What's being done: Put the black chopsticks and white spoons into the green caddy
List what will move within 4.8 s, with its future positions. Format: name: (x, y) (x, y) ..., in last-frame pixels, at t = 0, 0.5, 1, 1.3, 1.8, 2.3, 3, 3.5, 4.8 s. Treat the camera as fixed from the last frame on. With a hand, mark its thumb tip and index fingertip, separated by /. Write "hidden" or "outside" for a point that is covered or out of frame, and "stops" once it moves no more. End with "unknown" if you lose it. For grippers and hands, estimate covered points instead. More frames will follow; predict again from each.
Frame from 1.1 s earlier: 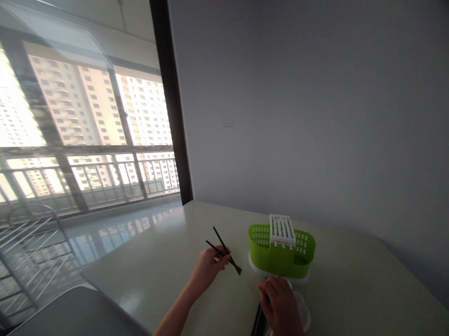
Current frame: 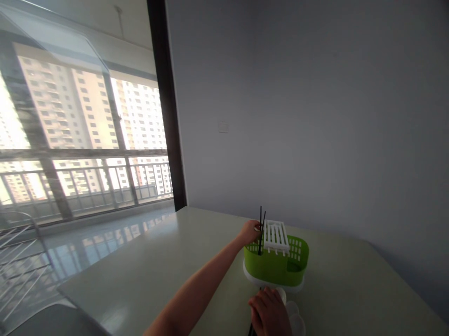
pair of black chopsticks: (250, 328) (250, 328) (250, 328) (250, 328) (250, 328) (240, 330) (225, 295) (239, 280) (227, 225)
left hand: (260, 235)/(264, 229) (261, 226)/(262, 224) (257, 228)/(258, 218) (243, 286)/(243, 284) outside/(244, 326) (240, 334)/(238, 323) (212, 309)/(218, 302) (243, 288)/(247, 283) (233, 229)/(235, 226)
right hand: (257, 306)/(250, 307) (256, 306)/(250, 308) (258, 305)/(252, 306) (264, 297)/(258, 296) (263, 298)/(257, 297) (254, 314)/(247, 315) (253, 312)/(253, 319) (242, 322)/(241, 309) (249, 330)/(244, 325)

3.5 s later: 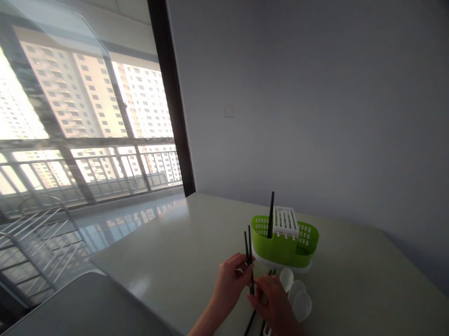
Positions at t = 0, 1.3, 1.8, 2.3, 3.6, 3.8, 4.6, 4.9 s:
pair of black chopsticks: (250, 260) (238, 209) (266, 213) stops
pair of black chopsticks: (256, 315) (256, 315) (256, 315) (256, 315) (256, 295) (242, 283) (253, 265) (253, 269)
left hand: (252, 267)/(256, 262) (243, 213)/(244, 210) (267, 214)/(268, 214) (266, 216)/(269, 216) (241, 313)/(244, 302) (225, 297)/(228, 294) (256, 277)/(256, 274) (256, 271)/(256, 269)
right hand: (251, 295)/(250, 284) (256, 302)/(252, 297) unknown

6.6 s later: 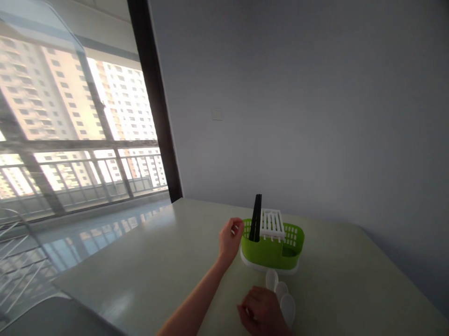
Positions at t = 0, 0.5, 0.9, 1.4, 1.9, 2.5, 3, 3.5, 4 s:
white plastic spoon: (272, 282) (272, 281) (253, 275) (247, 280) (243, 216) (247, 223) stops
white plastic spoon: (281, 291) (281, 291) (281, 291) (281, 291) (281, 291) (281, 291) (281, 291) (280, 291) (250, 273)
left hand: (243, 226)/(243, 225) (268, 279)/(266, 277) (249, 259)/(249, 262) (241, 263)/(241, 266) (236, 206)/(235, 206) (244, 217)/(243, 216) (251, 253)/(251, 254) (275, 289)/(273, 291) (246, 258)/(246, 261)
right hand: (243, 306)/(246, 315) (244, 305)/(249, 319) (247, 291)/(253, 300) (246, 289)/(248, 294) (248, 290)/(246, 284) (247, 293)/(243, 294) (241, 306)/(242, 316) (244, 307)/(246, 315) (248, 294)/(252, 300)

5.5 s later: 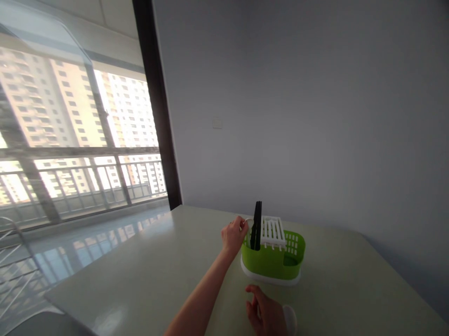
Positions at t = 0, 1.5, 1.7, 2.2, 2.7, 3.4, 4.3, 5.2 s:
white plastic spoon: (290, 319) hidden (258, 313) (250, 290) (252, 289) (234, 226) (247, 232) (247, 231)
left hand: (244, 223)/(243, 226) (271, 306)/(259, 310) (258, 289)/(253, 295) (240, 270)/(238, 276) (243, 268)/(243, 264) (225, 218)/(223, 215) (242, 229)/(240, 222) (236, 272)/(235, 279)
right hand: (248, 304)/(246, 292) (256, 304)/(253, 306) (259, 294)/(256, 295) (251, 295)/(254, 298) (252, 294)/(252, 303) (253, 293)/(250, 299) (249, 297)/(250, 306) (251, 291)/(245, 291)

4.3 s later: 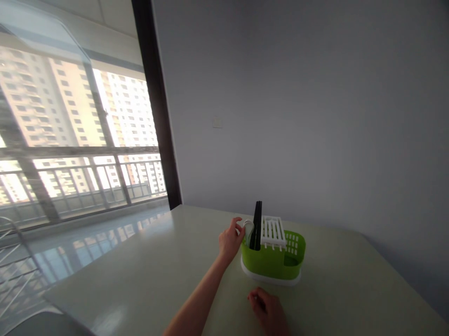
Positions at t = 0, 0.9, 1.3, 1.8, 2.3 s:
green utensil caddy: (273, 253) (273, 253) (270, 249) (298, 242) hidden
left hand: (242, 228)/(240, 222) (236, 272)/(236, 279) stops
right hand: (249, 297)/(250, 306) (251, 291)/(246, 290) (254, 253)/(250, 249) (285, 241)/(285, 242) unknown

